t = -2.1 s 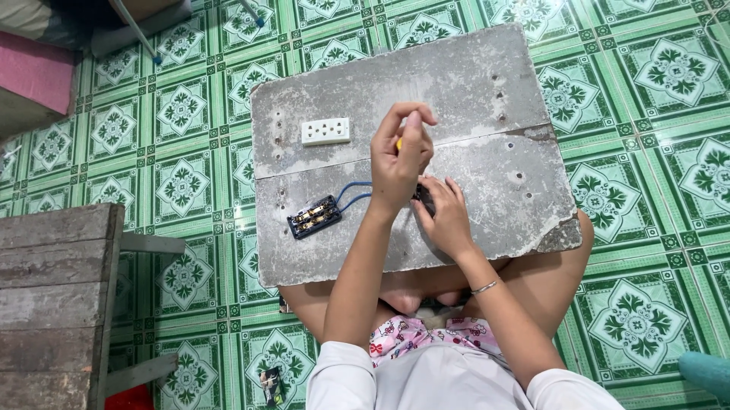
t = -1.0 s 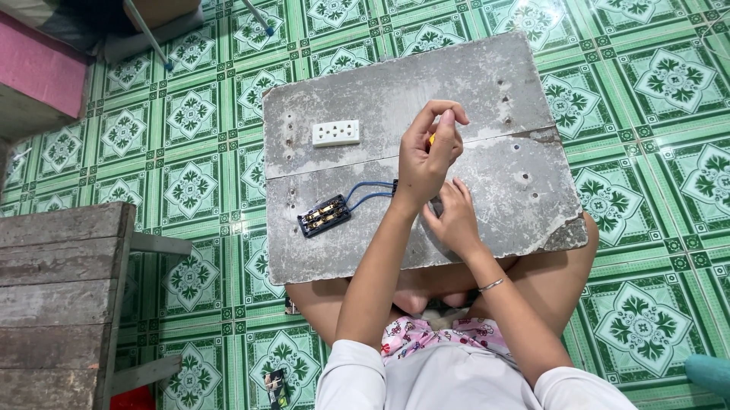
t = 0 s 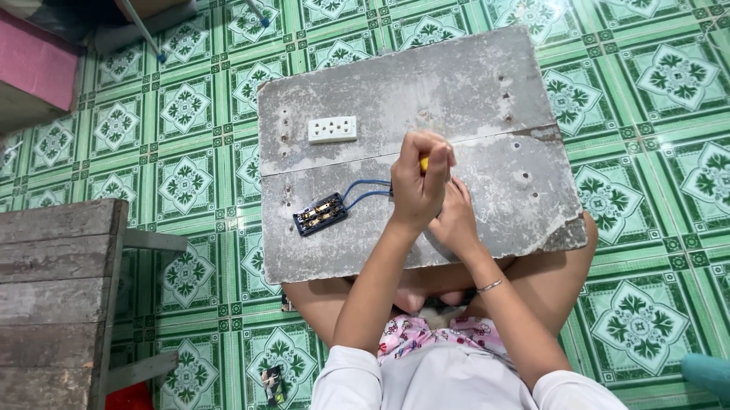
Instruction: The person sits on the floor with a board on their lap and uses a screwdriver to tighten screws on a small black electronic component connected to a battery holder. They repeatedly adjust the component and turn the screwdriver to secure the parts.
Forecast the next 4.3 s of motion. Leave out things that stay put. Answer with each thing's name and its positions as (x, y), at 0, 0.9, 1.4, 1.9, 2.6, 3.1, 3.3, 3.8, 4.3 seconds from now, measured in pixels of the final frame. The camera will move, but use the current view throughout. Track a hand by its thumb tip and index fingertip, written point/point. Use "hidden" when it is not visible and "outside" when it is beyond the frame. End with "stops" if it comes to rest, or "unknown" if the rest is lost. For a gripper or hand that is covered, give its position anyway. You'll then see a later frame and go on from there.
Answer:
yellow and red screwdriver: (424, 165) (423, 162) (399, 154) (398, 144) (384, 156) (408, 128) (419, 118) (455, 124) (430, 147)
small black electrical component: hidden hidden (426, 194) (423, 191) (416, 185) (422, 187) (422, 188) (417, 187) (412, 186)
left hand: (441, 145)/(443, 157) (448, 143)/(442, 132) (409, 138)/(420, 143) (408, 122)/(423, 139) (389, 134)/(406, 153) (424, 106)/(432, 133) (436, 96)/(445, 125) (474, 123)/(461, 118) (431, 127)/(434, 115)

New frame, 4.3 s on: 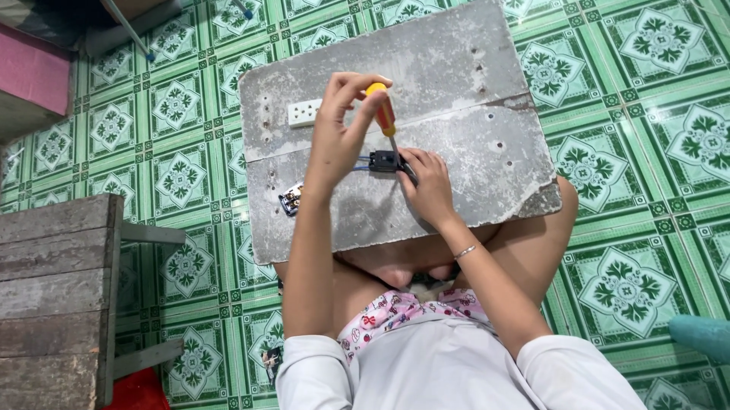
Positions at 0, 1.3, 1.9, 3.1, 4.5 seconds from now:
yellow and red screwdriver: (384, 115) (394, 134) (376, 135) (391, 137) (393, 142)
left hand: (381, 95)/(387, 84) (398, 133)/(399, 104) (383, 116)/(365, 119) (389, 127)/(389, 103) (383, 131)/(400, 112)

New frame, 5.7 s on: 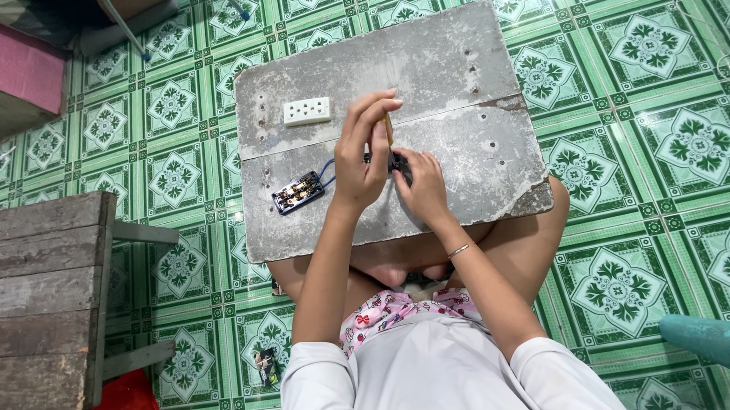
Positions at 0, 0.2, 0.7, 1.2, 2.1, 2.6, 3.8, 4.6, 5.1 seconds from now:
yellow and red screwdriver: (388, 129) (390, 133) (377, 130) (376, 129) (374, 127) (386, 136) (369, 127) (372, 122) (379, 126)
left hand: (379, 120)/(400, 100) (384, 117)/(404, 99) (392, 114)/(403, 104) (393, 121)/(409, 105) (382, 112)/(382, 94) (387, 115)/(394, 96) (381, 109)/(382, 94) (385, 108)/(384, 92) (397, 111)/(398, 100)

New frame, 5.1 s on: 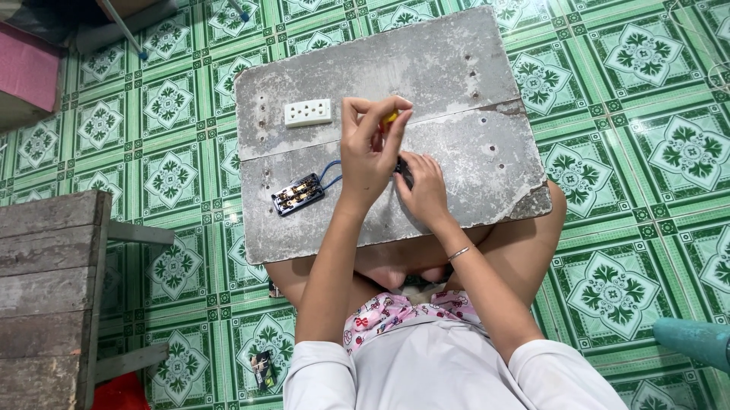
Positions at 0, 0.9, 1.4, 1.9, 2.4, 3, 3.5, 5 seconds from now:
yellow and red screwdriver: (387, 128) (352, 91) (335, 52) (346, 33) (378, 59) (375, 67) (398, 56) (369, 69)
small black electrical component: (399, 166) (389, 147) (374, 102) (368, 91) (360, 94) (364, 105) stops
black battery holder with brass clips and blue wires: (298, 195) (298, 195) (304, 182) stops
left hand: (405, 113)/(406, 101) (363, 78)/(365, 66) (341, 45)/(341, 39) (354, 36)/(335, 9) (349, 95)/(343, 77) (377, 106)/(374, 85) (379, 108)/(378, 102) (377, 108)/(377, 99)
right hand: (394, 176)/(398, 155) (387, 159)/(385, 136) (378, 112)/(372, 91) (371, 96)/(374, 84) (376, 89)/(373, 86) (377, 93)/(370, 90) (371, 87)/(367, 82) (371, 87)/(377, 87)

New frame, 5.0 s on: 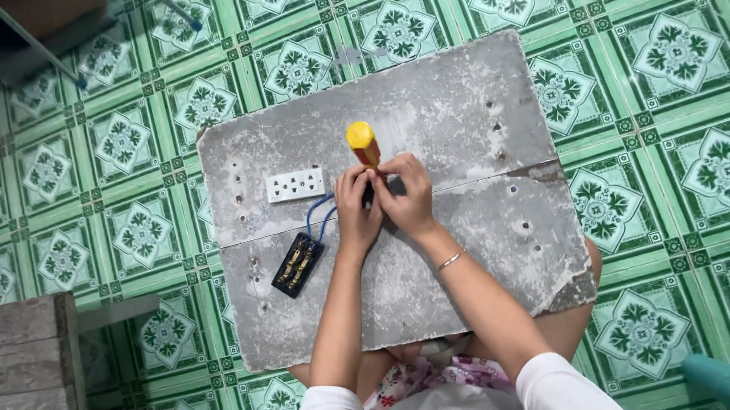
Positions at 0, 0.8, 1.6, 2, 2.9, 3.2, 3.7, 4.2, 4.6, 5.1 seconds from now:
yellow and red screwdriver: (366, 149) (383, 162) (372, 135) (384, 136) (385, 148) (391, 140) (398, 132) (390, 136) (382, 141) (389, 149)
small black electrical component: (368, 191) (364, 178) stops
left hand: (378, 184)/(377, 175) (378, 180)/(380, 176) (374, 172)/(381, 166) (354, 172)/(359, 150) (380, 174)/(383, 159) (377, 175)/(383, 164) stops
right hand: (370, 171)/(379, 172) (375, 168)/(385, 160) (366, 159)/(379, 153) (372, 158)/(383, 160) (378, 163)/(371, 157) (374, 165)/(387, 161) (371, 163)/(380, 161) (374, 164)/(381, 165) (378, 166)/(373, 161) (374, 168)/(393, 165)

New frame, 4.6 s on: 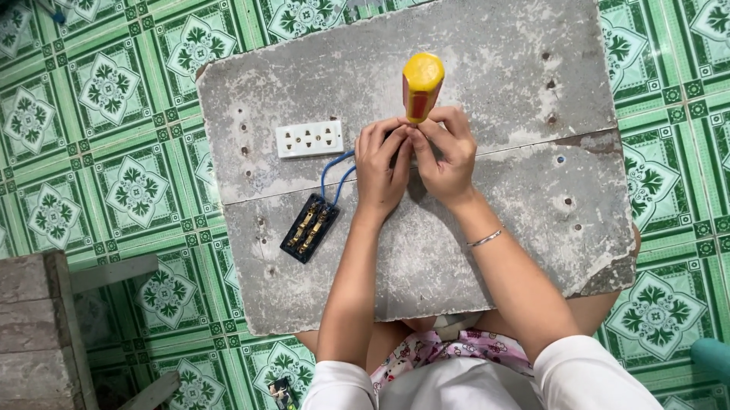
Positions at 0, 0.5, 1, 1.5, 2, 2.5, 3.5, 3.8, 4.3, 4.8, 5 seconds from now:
yellow and red screwdriver: (420, 96) (424, 107) (451, 90) (439, 118) (503, 91) (459, 94) (437, 84) (394, 100) (396, 103) (410, 108) (414, 112)
small black electrical component: (392, 140) (388, 135) (396, 128) (387, 127) (389, 133) (394, 143) (406, 163) (403, 158) (420, 158) (410, 158) (403, 161)
left hand: (410, 138)/(414, 129) (409, 137)/(412, 129) (386, 137)/(400, 115) (369, 139)/(387, 117) (371, 139)/(378, 111) (376, 141)/(380, 112) (424, 149)/(422, 116) (413, 140)/(425, 120) (414, 141)/(426, 127) (411, 142)/(420, 132) (413, 140)/(420, 133)
right hand: (412, 126)/(407, 121) (404, 129)/(427, 127) (417, 120)/(411, 121) (402, 127)/(404, 128) (424, 114)/(419, 109) (414, 120)/(411, 118) (417, 133)/(412, 131) (410, 137)/(412, 136) (428, 136)/(431, 128) (409, 142)/(424, 128) (414, 138)/(428, 131)

